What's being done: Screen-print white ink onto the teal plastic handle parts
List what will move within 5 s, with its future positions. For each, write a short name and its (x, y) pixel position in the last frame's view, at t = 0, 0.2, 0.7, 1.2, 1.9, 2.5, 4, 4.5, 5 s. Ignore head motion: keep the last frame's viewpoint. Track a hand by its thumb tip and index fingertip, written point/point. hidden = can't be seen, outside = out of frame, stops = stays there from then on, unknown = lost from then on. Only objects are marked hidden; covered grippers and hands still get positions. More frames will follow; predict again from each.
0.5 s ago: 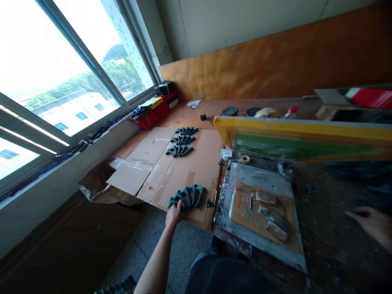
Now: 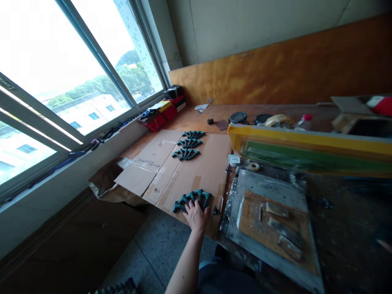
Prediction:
yellow-edged screen printing frame: (312, 153) (312, 153) (312, 153) (316, 151) (264, 218) (263, 218) (249, 154) (281, 149) (264, 218)
small squeegee: hidden hidden hidden hidden (264, 188) (274, 227) hidden hidden (274, 179)
teal plastic handle part: (206, 199) (197, 188) (189, 167) stops
teal plastic handle part: (199, 196) (192, 186) (185, 166) stops
teal plastic handle part: (192, 198) (186, 184) (181, 163) (180, 167) stops
teal plastic handle part: (186, 201) (180, 183) (176, 163) (175, 166) stops
teal plastic handle part: (179, 207) (174, 186) (171, 165) stops
teal plastic handle part: hidden hidden (278, 219) (269, 213) hidden hidden hidden (210, 198) (210, 198)
left hand: (207, 208)/(197, 201) (197, 199)/(192, 191) (187, 173)/(184, 166) (224, 138)/(232, 152) (227, 199)/(224, 189) (228, 199)/(224, 191) unknown

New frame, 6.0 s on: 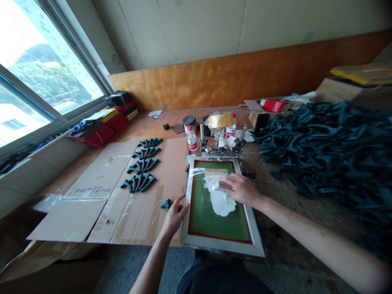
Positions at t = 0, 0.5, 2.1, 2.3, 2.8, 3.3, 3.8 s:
yellow-edged screen printing frame: (219, 203) (230, 143) (225, 142) (225, 142) (224, 195) (219, 202) (218, 203)
small squeegee: (219, 185) hidden hidden hidden (222, 160) (221, 195) (221, 205)
teal plastic handle part: hidden (225, 199) (167, 217) (158, 216) stops
teal plastic handle part: hidden hidden (310, 193) (251, 198) hidden hidden hidden
left hand: (188, 203)/(186, 196) (171, 149)/(183, 150) (167, 200)/(167, 205) (174, 173)/(177, 177) (178, 182)/(185, 184) (188, 203)/(186, 195) (188, 203)/(187, 196)
right hand: (224, 192)/(219, 184) (236, 190)/(242, 190) (309, 191)/(298, 188) (256, 199)/(248, 192) unknown

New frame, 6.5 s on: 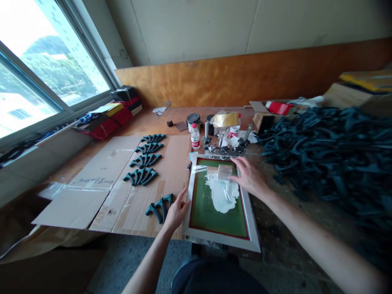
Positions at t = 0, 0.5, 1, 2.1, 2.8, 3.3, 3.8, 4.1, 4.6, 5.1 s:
yellow-edged screen printing frame: (220, 200) (220, 200) (221, 201) (243, 138) (243, 138) (243, 138) (231, 178) (219, 199) (219, 200) (221, 202)
small squeegee: (225, 172) (226, 195) (226, 170) hidden hidden hidden (227, 150) (223, 173) (224, 199) (224, 169)
teal plastic handle part: hidden hidden hidden (301, 193) (264, 194) (235, 194) hidden hidden hidden hidden
left hand: (189, 201)/(186, 191) (189, 201)/(188, 194) (188, 193)/(186, 186) (148, 211)/(152, 222) (153, 211)/(155, 227) (162, 183)/(166, 192) (177, 162)/(189, 168) (189, 197)/(186, 188) (189, 197)/(188, 191) (188, 191)/(186, 184)
right hand: (233, 175)/(233, 164) (235, 202)/(231, 206) (228, 169)/(225, 157) (303, 185)/(298, 192) unknown

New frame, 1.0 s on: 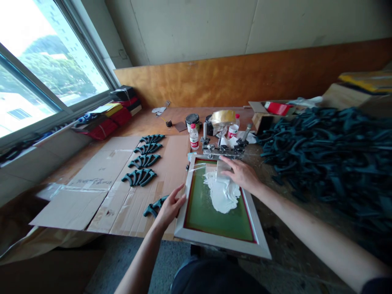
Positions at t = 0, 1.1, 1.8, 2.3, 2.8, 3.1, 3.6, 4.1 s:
yellow-edged screen printing frame: (219, 202) (241, 139) (241, 139) (241, 139) (228, 179) (217, 200) (217, 200) (219, 202)
small squeegee: (223, 171) hidden hidden hidden (225, 151) (220, 174) (221, 200) (222, 170)
teal plastic handle part: hidden (299, 194) (262, 194) (233, 195) hidden hidden hidden hidden
left hand: (185, 194)/(184, 186) (146, 212)/(150, 222) (151, 211)/(153, 227) (160, 184)/(164, 192) (174, 162)/(186, 168) (187, 197)/(184, 188) (187, 197)/(186, 191) (186, 192)/(184, 185)
right hand: (226, 170)/(223, 157) (302, 186)/(296, 193) unknown

